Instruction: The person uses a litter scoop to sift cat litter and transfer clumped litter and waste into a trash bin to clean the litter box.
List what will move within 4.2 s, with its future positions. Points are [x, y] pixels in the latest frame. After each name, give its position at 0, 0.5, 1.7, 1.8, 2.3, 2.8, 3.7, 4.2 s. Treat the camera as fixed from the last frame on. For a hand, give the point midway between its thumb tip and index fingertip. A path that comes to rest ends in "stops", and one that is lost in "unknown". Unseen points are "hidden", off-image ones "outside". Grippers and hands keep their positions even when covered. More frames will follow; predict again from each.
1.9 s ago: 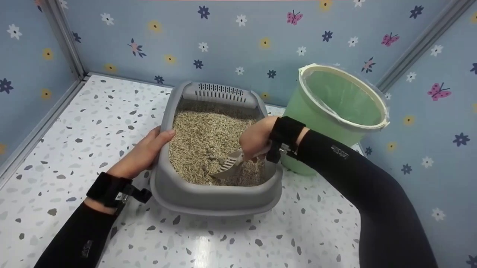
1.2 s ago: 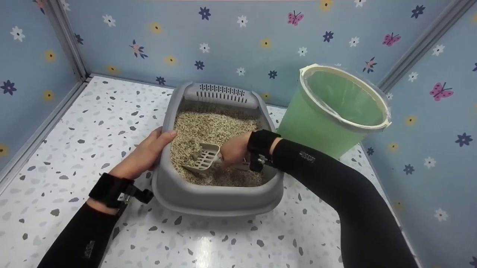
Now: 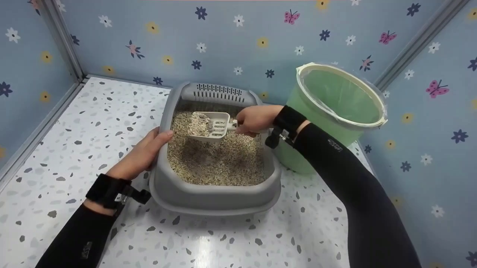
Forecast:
white slotted litter scoop: [212, 125] [216, 126] [238, 131] [238, 132] [242, 131] [247, 128] [244, 116] [250, 109]
gray litter clumps: hidden hidden hidden hidden hidden hidden [235, 115] [247, 108]
right hand: [234, 130] [239, 130] [257, 135] [257, 136] [261, 135] [266, 133] [262, 125] [266, 120]

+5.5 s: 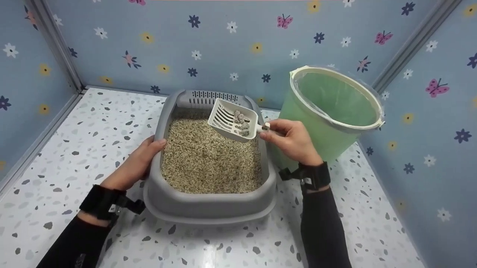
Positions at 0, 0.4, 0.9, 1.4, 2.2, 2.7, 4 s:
white slotted litter scoop: [236, 121] [234, 137] [238, 138] [238, 138] [227, 123] [232, 116] [284, 72]
gray litter clumps: [241, 122] [241, 137] [238, 139] [236, 139] [227, 123] [233, 117] [287, 76]
right hand: [255, 130] [253, 138] [255, 134] [256, 132] [247, 130] [249, 128] [298, 94]

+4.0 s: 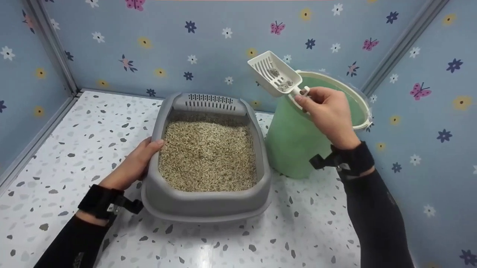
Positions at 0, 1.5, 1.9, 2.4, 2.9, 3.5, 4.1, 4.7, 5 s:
white slotted litter scoop: [277, 75] [325, 86] [323, 89] [319, 90] [320, 80] [294, 77] [236, 108] [202, 119] [194, 120]
gray litter clumps: [280, 79] [322, 97] [322, 104] hidden hidden hidden hidden hidden hidden
right hand: [290, 96] [335, 101] [335, 103] [335, 107] [334, 100] [308, 97] [256, 119] [221, 123] [210, 124]

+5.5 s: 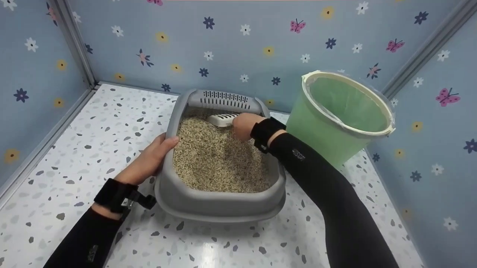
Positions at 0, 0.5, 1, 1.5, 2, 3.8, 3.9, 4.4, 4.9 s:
white slotted litter scoop: [219, 120] [229, 122] [241, 126] [247, 118] [229, 121] hidden [243, 125] [231, 132] [216, 121]

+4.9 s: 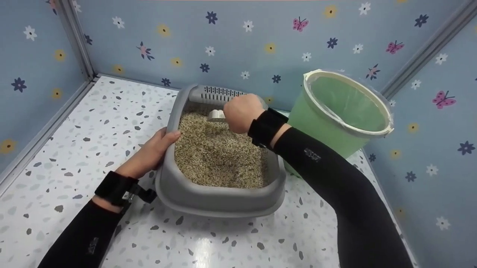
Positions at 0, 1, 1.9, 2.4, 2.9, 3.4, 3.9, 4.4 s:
white slotted litter scoop: [218, 117] [219, 113] [205, 133] [215, 119] [211, 130] [225, 127] [245, 146] [228, 149]
right hand: [231, 114] [225, 124] [228, 132] [233, 121] [232, 134] [246, 127] [261, 130] [240, 134]

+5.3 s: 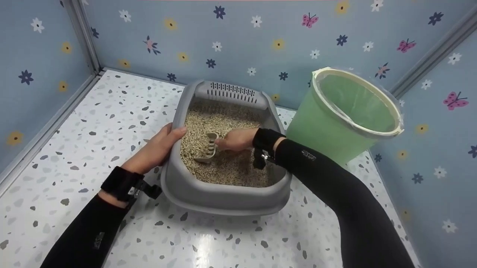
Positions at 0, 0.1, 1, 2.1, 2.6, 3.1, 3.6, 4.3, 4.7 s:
white slotted litter scoop: [206, 147] [206, 147] [204, 137] [248, 103] [257, 114] [260, 112] [262, 114] [265, 112] [269, 107]
right hand: [218, 144] [218, 143] [222, 136] [268, 115] [274, 125] [276, 125] [279, 126] [280, 124] [282, 122]

